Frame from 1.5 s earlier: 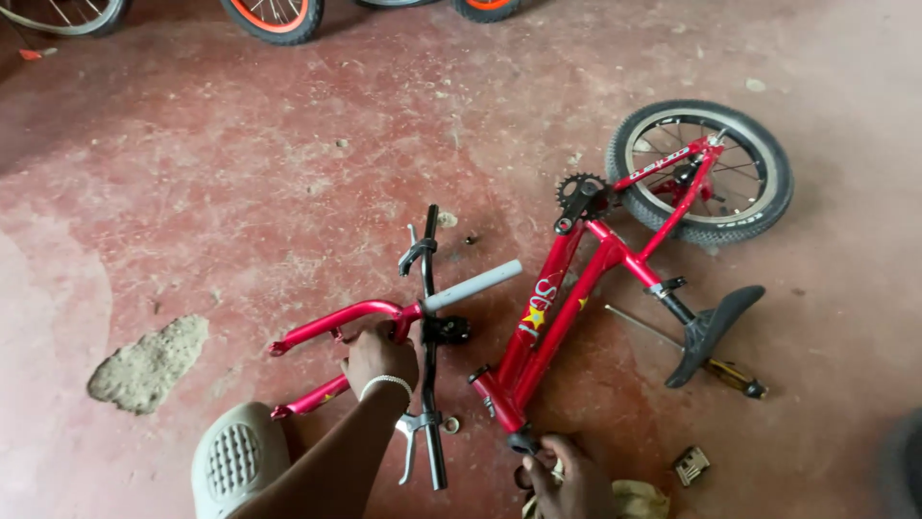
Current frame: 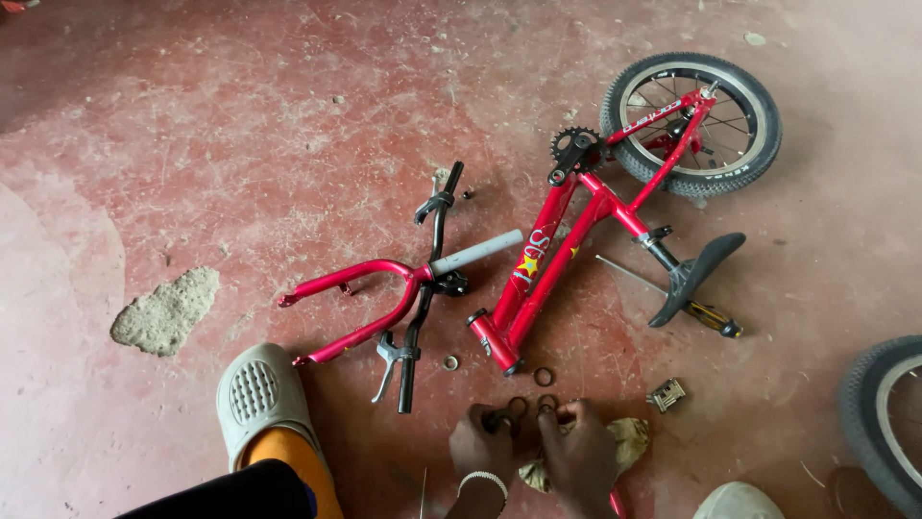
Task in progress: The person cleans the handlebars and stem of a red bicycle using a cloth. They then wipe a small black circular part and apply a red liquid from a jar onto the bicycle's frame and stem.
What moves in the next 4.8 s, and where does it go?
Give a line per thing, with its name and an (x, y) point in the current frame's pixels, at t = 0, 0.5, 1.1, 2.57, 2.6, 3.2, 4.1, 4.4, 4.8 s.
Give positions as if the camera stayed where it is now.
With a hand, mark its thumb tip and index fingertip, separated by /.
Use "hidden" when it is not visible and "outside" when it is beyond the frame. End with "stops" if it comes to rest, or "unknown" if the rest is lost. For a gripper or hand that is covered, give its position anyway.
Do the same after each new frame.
dirty beige cloth: (622, 441) (627, 447) (625, 448) (825, 429) (845, 434) (900, 285) (893, 404) (826, 379) (837, 309)
small black headset rings and bearings: (519, 411) (518, 414) (512, 390) hidden hidden hidden hidden hidden hidden
left hand: (502, 420)/(499, 415) (515, 411)/(501, 407) (504, 393)/(500, 402) (679, 174)/(683, 173) (705, 169)/(710, 169) (764, 115)/(729, 79) (863, 86)/(913, 36) (719, 146)/(767, 89) (709, 65)/(696, 121)
right hand: (545, 412)/(559, 414) (553, 405)/(555, 393) (548, 378)/(553, 375) (825, 132)/(734, 98) (870, 132)/(766, 94) outside outside (894, 60)/outside outside

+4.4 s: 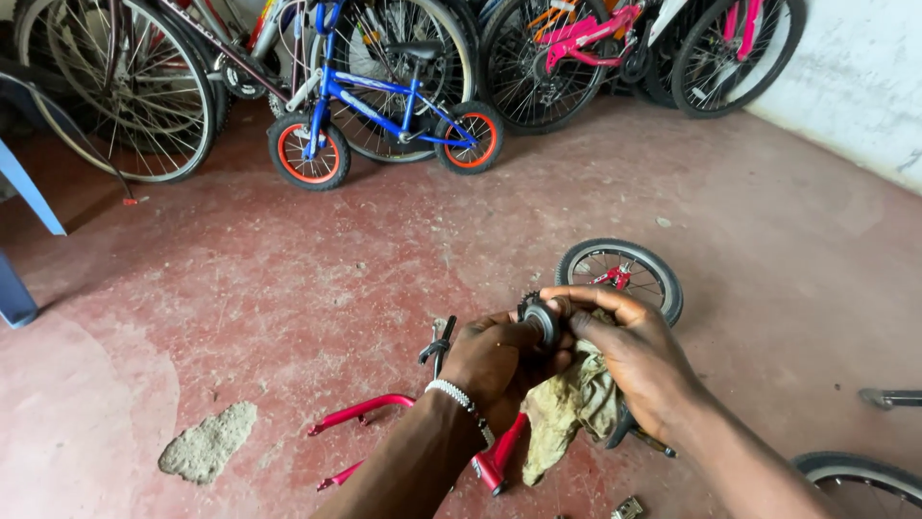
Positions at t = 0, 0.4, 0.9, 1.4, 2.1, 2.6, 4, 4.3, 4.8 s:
dirty beige cloth: (568, 407) (576, 386) (542, 376) (554, 373) (549, 378) (550, 355) (557, 400) (569, 408) (558, 382)
small black headset rings and bearings: (539, 323) (528, 317) (518, 314) (529, 327) (515, 331) (515, 327) (525, 318) (517, 316) (518, 335)
left hand: (544, 334)/(557, 315) (543, 305)/(541, 322) (531, 322)/(528, 302) (539, 329)/(543, 314) (524, 335)/(529, 319) (518, 328)/(528, 313) (537, 325)/(547, 306) (534, 298)/(547, 305) (537, 311)/(545, 319)
right hand: (564, 321)/(545, 296) (594, 286)/(573, 294) (534, 307)/(520, 298) (553, 280)/(534, 309) (539, 289)/(528, 314) (541, 292)/(524, 306) (566, 291)/(552, 310) (558, 288)/(537, 304) (572, 278)/(579, 285)

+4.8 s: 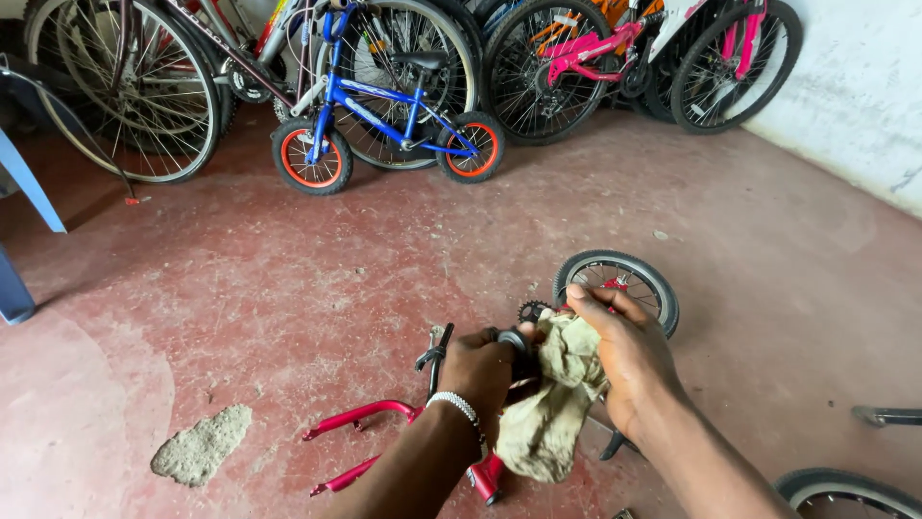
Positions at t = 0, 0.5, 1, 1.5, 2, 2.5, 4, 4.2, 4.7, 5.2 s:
dirty beige cloth: (553, 395) (533, 405) (516, 428) (538, 336) (529, 334) (525, 336) (543, 379) (538, 356) (517, 379) (545, 427)
small black headset rings and bearings: (514, 347) (520, 340) (503, 340) (533, 351) (529, 351) (524, 358) (531, 343) (525, 346) (489, 322) (533, 332)
left hand: (534, 324)/(542, 332) (545, 316)/(538, 319) (498, 326)/(488, 333) (521, 352)/(512, 342) (535, 334)/(515, 345) (532, 340)/(510, 354) (560, 322)/(539, 320) (553, 328)/(520, 324) (508, 294)/(491, 312) (551, 341)/(531, 337)
right hand: (570, 292)/(576, 299) (556, 303)/(564, 308) (526, 324)/(518, 343) (541, 332)/(542, 336) (546, 317)/(547, 317) (549, 326)/(545, 330) (583, 302)/(577, 310) (556, 322)/(558, 321) (573, 309)/(563, 333) (561, 330)/(569, 334)

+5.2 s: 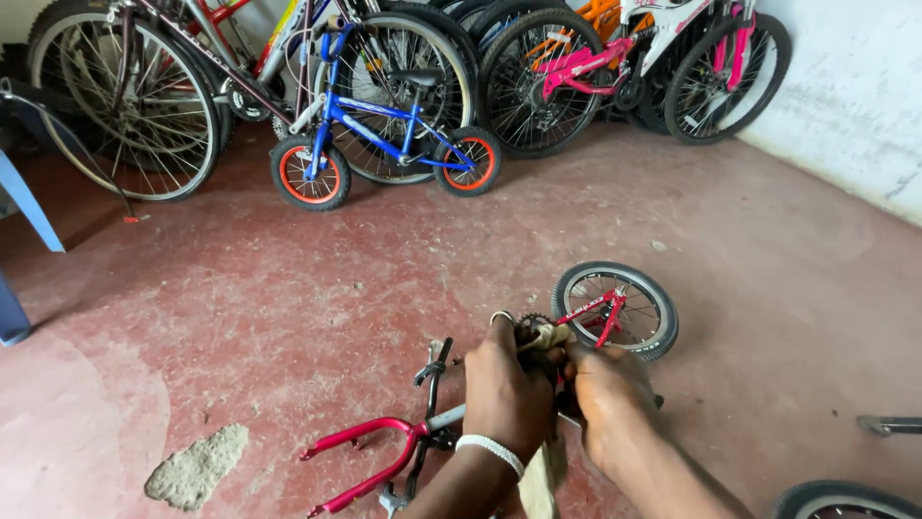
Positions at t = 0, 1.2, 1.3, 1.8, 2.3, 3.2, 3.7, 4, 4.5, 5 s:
dirty beige cloth: (545, 447) (524, 416) (523, 416) (531, 378) (518, 397) (536, 412) (523, 403) (532, 396) (544, 395) (520, 378)
small black headset rings and bearings: (530, 350) (499, 341) (501, 338) (506, 328) (497, 334) (515, 343) (505, 343) (513, 352) (523, 358) (485, 327)
left hand: (548, 359)/(528, 355) (514, 319)/(523, 316) (515, 325)/(523, 328) (501, 332)/(509, 345) (512, 310)/(524, 328) (537, 329)/(537, 330) (524, 330)/(529, 342) (536, 338)/(549, 345) (543, 351)/(561, 344) (499, 336)/(505, 322)
right hand: (559, 346)/(567, 351) (532, 342)/(557, 309) (534, 339)/(532, 317) (543, 335)/(548, 333) (532, 336)/(527, 321) (561, 328)/(543, 313) (531, 331)/(531, 328) (545, 334)/(524, 338) (560, 344)/(556, 349) (594, 280)/(566, 313)

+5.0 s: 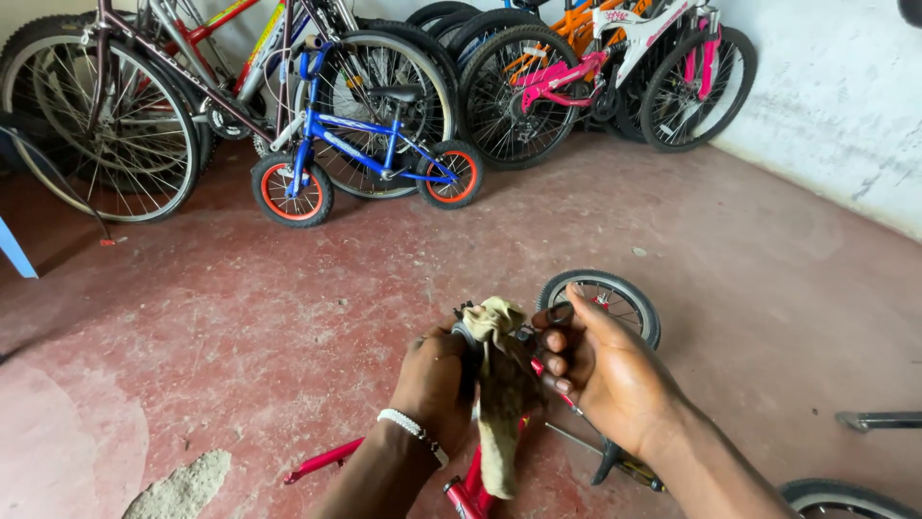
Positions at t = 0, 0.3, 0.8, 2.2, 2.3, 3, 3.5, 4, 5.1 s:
dirty beige cloth: (501, 386) (489, 398) (494, 408) (497, 381) (506, 390) (497, 394) (494, 402) (547, 381) (537, 417)
small black headset rings and bearings: (465, 337) (460, 338) (478, 340) (450, 333) (453, 331) (461, 337) (470, 340) (467, 340) (484, 325)
left hand: (480, 345)/(485, 331) (469, 350)/(477, 336) (499, 337)/(506, 341) (471, 348)/(469, 339) (473, 346)/(471, 338) (482, 336)/(482, 333) (485, 337)/(487, 338) (478, 319)/(482, 334) (465, 302)/(482, 317)
right hand: (569, 287)/(543, 320) (552, 304)/(525, 301) (520, 351)/(508, 315) (534, 324)/(515, 318) (522, 330)/(510, 336) (512, 340)/(507, 375) (500, 325)/(490, 333) (583, 289)/(565, 308) (529, 303)/(518, 319)

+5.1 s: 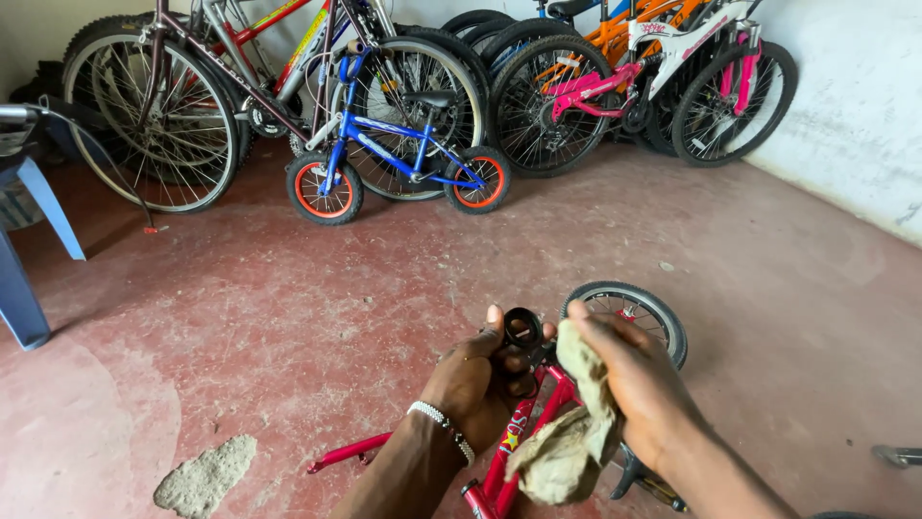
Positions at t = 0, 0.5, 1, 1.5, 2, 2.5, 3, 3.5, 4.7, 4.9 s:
dirty beige cloth: (573, 425) (592, 355) (563, 426) (605, 429) (541, 459) (565, 443) (580, 426) (571, 406) (578, 456) (585, 455)
small black headset rings and bearings: (520, 330) (528, 335) (537, 348) (536, 345) (522, 351) (543, 351) (540, 346) (541, 346) (530, 358) (523, 348)
left hand: (502, 306)/(519, 322) (508, 310)/(532, 326) (535, 330)/(542, 363) (514, 319)/(533, 351) (507, 333)/(523, 361) (525, 331)/(540, 350) (526, 320)/(527, 356) (481, 308)/(510, 317) (467, 300)/(506, 297) (480, 304)/(522, 307)
right hand: (570, 311)/(556, 326) (578, 324)/(593, 318) (551, 350)/(570, 359) (573, 338)/(588, 325) (518, 379)/(515, 364) (588, 311)/(582, 332) (547, 343)/(549, 332) (544, 351)/(552, 350) (528, 375)/(524, 373) (536, 360)/(546, 364)

